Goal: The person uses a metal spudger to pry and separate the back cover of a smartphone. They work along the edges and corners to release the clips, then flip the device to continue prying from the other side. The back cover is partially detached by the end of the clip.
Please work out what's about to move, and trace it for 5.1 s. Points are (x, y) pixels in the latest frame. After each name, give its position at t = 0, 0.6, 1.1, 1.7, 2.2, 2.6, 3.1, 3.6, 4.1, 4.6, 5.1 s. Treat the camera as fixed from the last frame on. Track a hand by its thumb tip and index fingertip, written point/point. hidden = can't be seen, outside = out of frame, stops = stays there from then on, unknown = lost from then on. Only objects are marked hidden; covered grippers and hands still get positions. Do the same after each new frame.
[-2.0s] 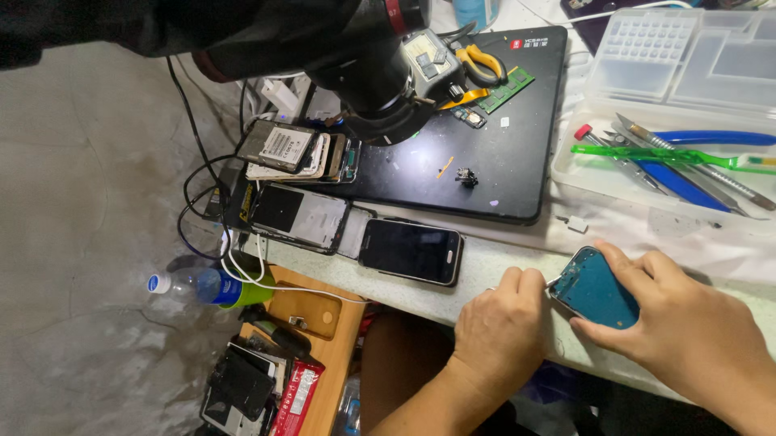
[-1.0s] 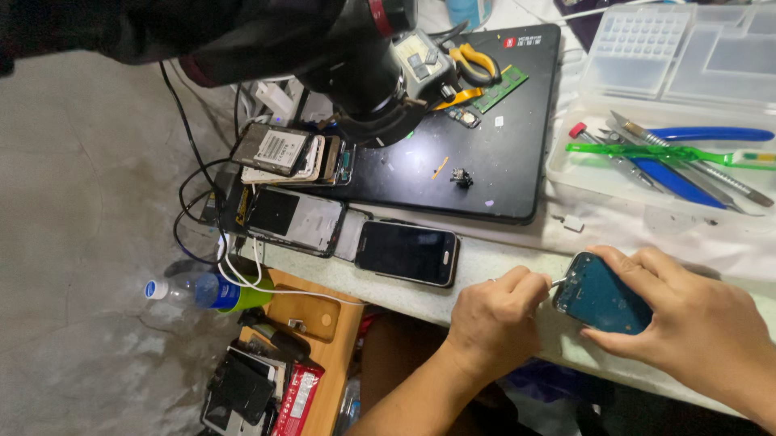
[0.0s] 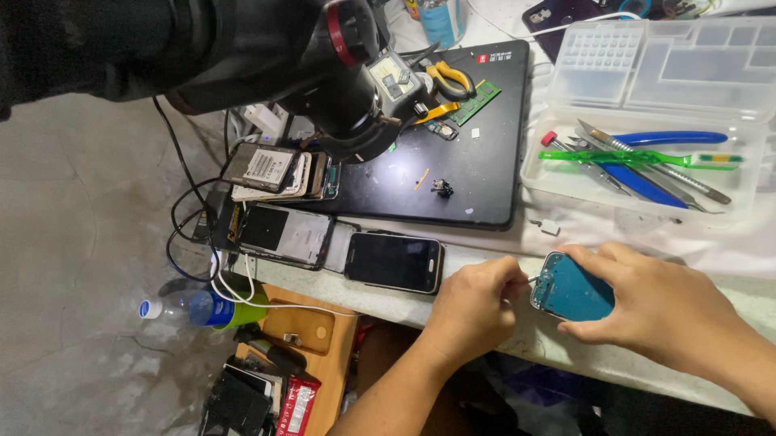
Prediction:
teal smartphone body: (588, 293) (600, 319) (603, 313) (605, 305) stops
metal spudger: (529, 282) (528, 306) (527, 301) (492, 271) stops
green toothbrush: (640, 159) (640, 159) (640, 159) (640, 159) (640, 159) (640, 159) (640, 159) (640, 159) (673, 134) (658, 132) (651, 137)
silver craft knife: (655, 163) (655, 163) (655, 163) (655, 163) (655, 163) (655, 163) (655, 163) (655, 163) (666, 153) (678, 143) hidden
left hand: (511, 289)/(518, 284) (499, 317)/(511, 310) (506, 302)/(515, 296) (447, 286)/(445, 281) (473, 269)/(470, 264) (553, 302)/(538, 278) (555, 175)/(541, 180) (628, 158)/(623, 162) (642, 118)/(639, 122) (622, 97)/(614, 104) (609, 154)/(572, 163)
right hand: (566, 329)/(563, 252) (590, 356)/(550, 268) (586, 354)/(549, 261) (664, 283)/(672, 223) (616, 277)/(620, 233) (576, 274)/(579, 242) (671, 226)/(674, 215) (705, 192)/(714, 178) (734, 187)/(730, 169) (728, 183)/(732, 150) (616, 227)/(635, 201)

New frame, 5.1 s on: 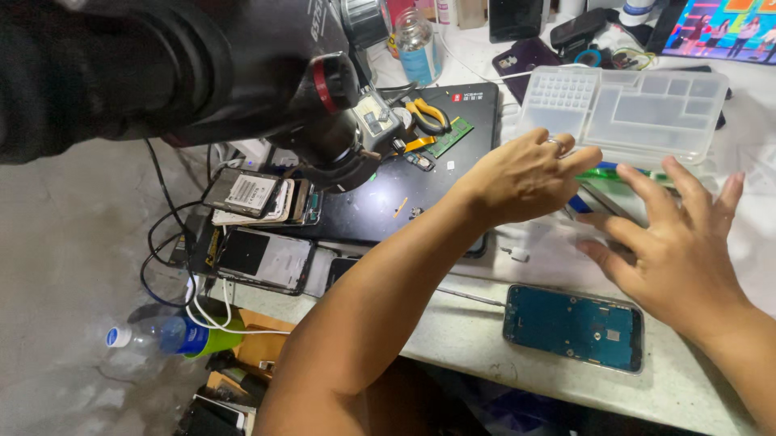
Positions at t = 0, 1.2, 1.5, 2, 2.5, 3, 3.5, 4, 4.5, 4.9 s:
green toothbrush: (603, 173) (594, 190) stops
left hand: (569, 187)/(537, 194) (496, 274)/(474, 248) (503, 309)/(514, 294) (520, 307)/(533, 290) (531, 321)/(543, 301) (550, 342)/(555, 304) (559, 321)/(556, 312) (572, 297)/(567, 288) (558, 286)/(551, 282) (569, 293)/(565, 280)
right hand: (578, 253)/(593, 230) (557, 351)/(542, 296) (549, 363)/(531, 305) (552, 362)/(537, 308) (555, 363)/(549, 315) (558, 356)/(560, 309) (554, 361)/(553, 323) (559, 363)/(549, 294) (633, 262)/(634, 265) (617, 280)/(608, 261)

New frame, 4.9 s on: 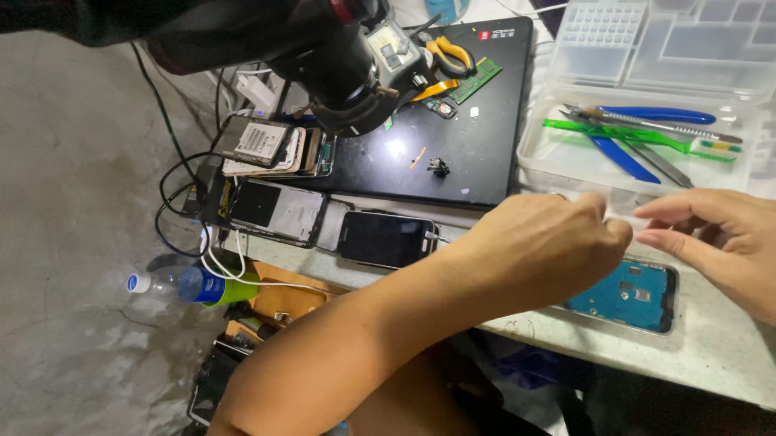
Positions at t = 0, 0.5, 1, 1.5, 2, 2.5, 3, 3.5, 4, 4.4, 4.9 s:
left hand: (603, 248)/(598, 235) (596, 252)/(584, 243) (594, 260)/(585, 236) (581, 258)/(585, 240) (568, 271)/(570, 254) (555, 265)/(558, 244) (555, 258)/(555, 238) (537, 247)/(522, 243) (475, 276)/(466, 276) (504, 278)/(496, 274) (484, 273)/(477, 272)
right hand: (650, 241)/(642, 221) (645, 243)/(637, 223) (578, 276)/(583, 254) (554, 280)/(556, 257) (551, 287)/(546, 261) (544, 290)/(549, 272) (554, 271)/(547, 264) (536, 272)/(537, 252) (625, 201)/(638, 197) (472, 166)/(483, 166) (589, 261)/(603, 209)

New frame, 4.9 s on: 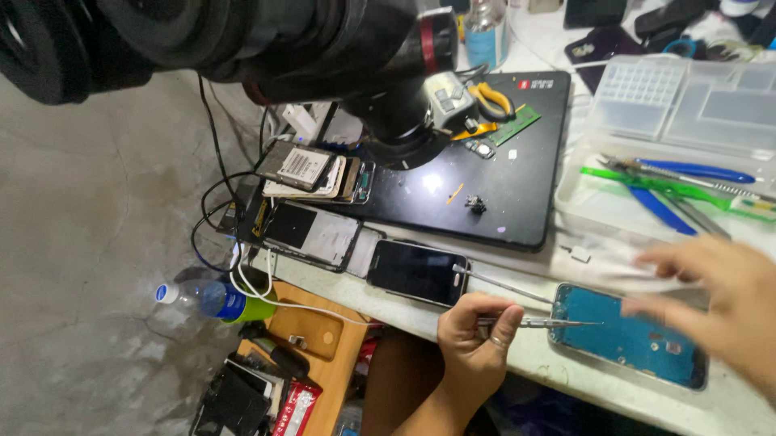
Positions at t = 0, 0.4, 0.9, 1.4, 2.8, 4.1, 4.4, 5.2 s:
teal smartphone body: (628, 335) (621, 331) (620, 333) (622, 329) (611, 332) (621, 340) (632, 348) (667, 284)
metal spudger: (502, 285) (502, 285) (544, 302) (539, 313) (531, 316) (539, 322) (546, 327) (551, 305)
red-capped precision screwdriver: (537, 322) (566, 263) (615, 208) stops
left hand: (519, 311)/(511, 309) (551, 277)/(542, 267) (557, 273)/(552, 272) (517, 323)/(523, 319) (516, 330)/(541, 310) (534, 328)/(555, 318) (524, 335)/(554, 324) (539, 338)/(563, 290)
right hand: (624, 307)/(637, 256) (617, 372)/(609, 291) (616, 370)/(599, 297) (635, 373)/(600, 290) (597, 370)/(587, 286) (608, 379)/(587, 293) (625, 389)/(590, 301) (696, 274)/(724, 242)

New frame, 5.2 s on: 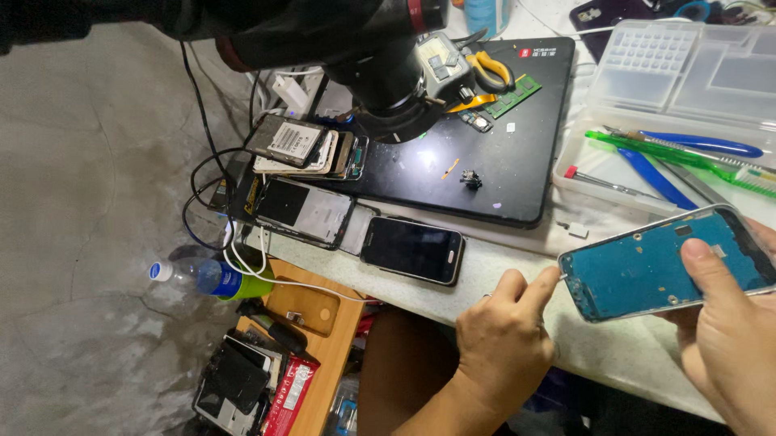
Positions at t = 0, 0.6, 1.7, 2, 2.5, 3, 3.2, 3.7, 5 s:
metal spudger: (546, 283) (537, 272) (554, 265) (554, 262) (553, 259) (553, 263) (551, 265) (550, 264) (561, 285)
left hand: (531, 315)/(558, 268) (552, 270)/(566, 252) (548, 277)/(555, 265) (542, 280)/(551, 273) (542, 271)/(553, 264) (536, 280)/(551, 272) (539, 282)/(541, 279) (541, 276)/(545, 273) (560, 294)/(572, 273)
right hand: (695, 252)/(727, 220) (689, 242)/(682, 221) (698, 233)/(696, 227) (696, 240)/(702, 226) (698, 231)/(702, 224) (690, 233)/(696, 234) (695, 237)/(697, 231) (685, 240)/(693, 228) (716, 219)/(696, 211)

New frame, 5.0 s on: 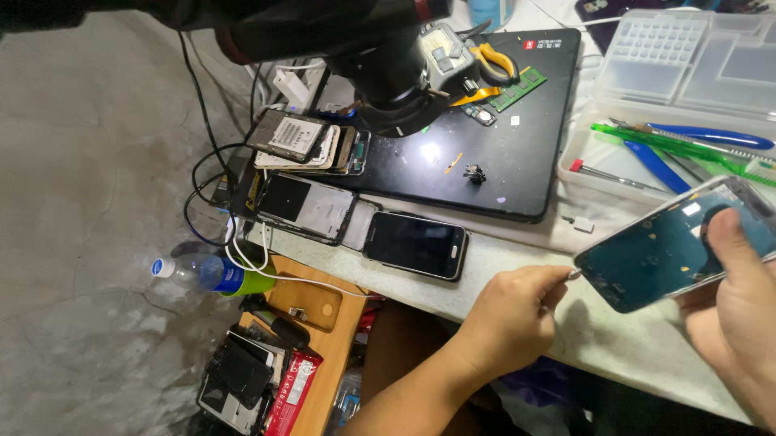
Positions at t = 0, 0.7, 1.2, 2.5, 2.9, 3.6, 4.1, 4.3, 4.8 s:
teal smartphone body: (674, 245) (658, 292) (602, 294) (596, 295) (599, 296) (596, 297) (588, 305) (588, 307) (589, 316)
metal spudger: (565, 280) (540, 283) (482, 266) (537, 347) (547, 354) (522, 328) (521, 343) (523, 342) (530, 327)
left hand: (563, 289)/(575, 267) (536, 294)/(544, 277) (496, 272)/(488, 265) (515, 366)/(518, 345) (523, 380)/(539, 350) (520, 346)/(530, 317) (518, 364)/(520, 327) (522, 370)/(520, 324) (529, 355)/(522, 312)
right hand: (722, 212)/(702, 205) (645, 235)/(687, 201) (607, 284)/(622, 230) (600, 366)/(584, 296) (591, 367)/(580, 290) (581, 354)/(580, 296) (570, 371)/(561, 281) (561, 365)/(565, 274) (555, 356)/(577, 277)

